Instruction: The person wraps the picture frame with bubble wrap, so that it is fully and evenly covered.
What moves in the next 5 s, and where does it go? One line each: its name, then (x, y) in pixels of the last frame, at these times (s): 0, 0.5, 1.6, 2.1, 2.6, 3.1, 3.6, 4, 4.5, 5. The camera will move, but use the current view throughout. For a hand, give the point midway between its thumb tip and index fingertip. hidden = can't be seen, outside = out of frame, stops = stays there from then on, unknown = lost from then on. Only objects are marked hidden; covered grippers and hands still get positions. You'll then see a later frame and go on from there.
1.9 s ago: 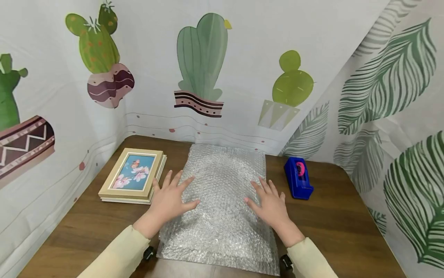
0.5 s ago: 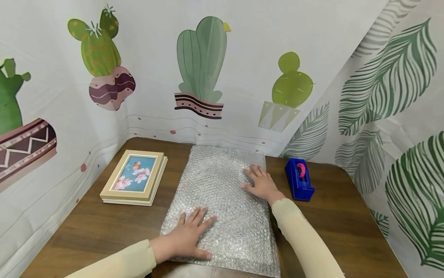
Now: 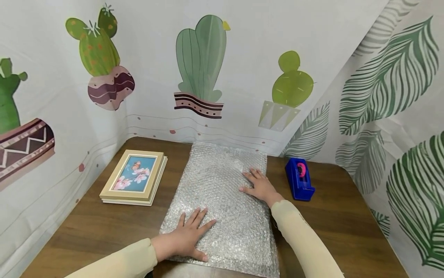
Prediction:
left hand: (213, 241) (206, 243) (188, 238) (181, 232) (184, 234) (181, 233) (186, 238) stops
right hand: (244, 181) (248, 187) (253, 188) (257, 197) (258, 183) (264, 194) (263, 188) (265, 191) (263, 188) (262, 186)

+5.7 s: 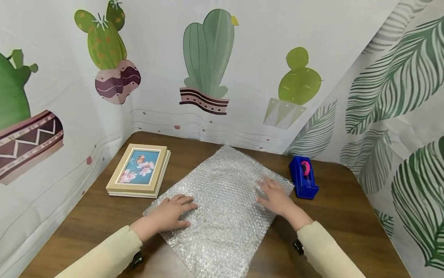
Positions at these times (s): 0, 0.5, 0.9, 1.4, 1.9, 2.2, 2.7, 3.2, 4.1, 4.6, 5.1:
left hand: (195, 216) (194, 212) (188, 208) (182, 202) (165, 187) (145, 175) (120, 165) (112, 172) (110, 178) stops
right hand: (258, 190) (243, 211) (240, 212) (240, 211) (231, 189) (217, 179) (191, 177) (168, 181) (156, 182) unknown

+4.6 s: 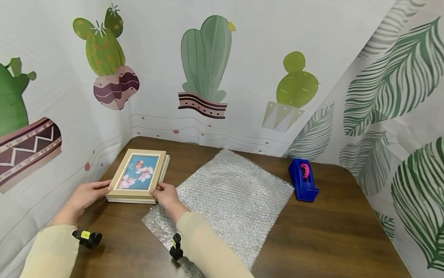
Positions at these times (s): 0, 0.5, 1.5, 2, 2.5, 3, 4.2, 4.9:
wooden picture frame with blue floral print: (137, 173) (138, 173) (147, 170) (164, 173) (185, 181) (204, 188) (224, 199) (224, 204)
left hand: (110, 184) (109, 184) (121, 184) (138, 187) (159, 196) (180, 204) (202, 213) (203, 216)

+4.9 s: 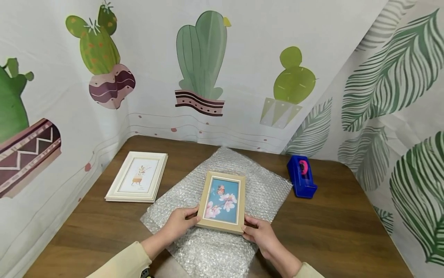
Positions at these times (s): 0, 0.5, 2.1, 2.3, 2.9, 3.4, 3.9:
right hand: (243, 222) (245, 221) (247, 224) (243, 231) (234, 265) stops

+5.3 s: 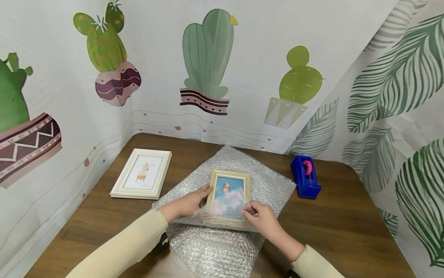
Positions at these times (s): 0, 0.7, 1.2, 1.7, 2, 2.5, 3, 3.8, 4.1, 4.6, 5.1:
right hand: (243, 214) (243, 211) (241, 212) (239, 212) (241, 207) (240, 201) (238, 203) (236, 212) stops

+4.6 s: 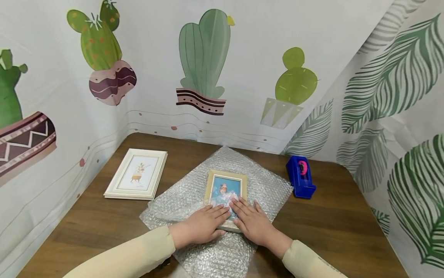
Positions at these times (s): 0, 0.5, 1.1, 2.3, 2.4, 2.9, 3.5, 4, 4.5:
right hand: (233, 213) (233, 210) (243, 165) (234, 161) (234, 160) (227, 180) (222, 196) stops

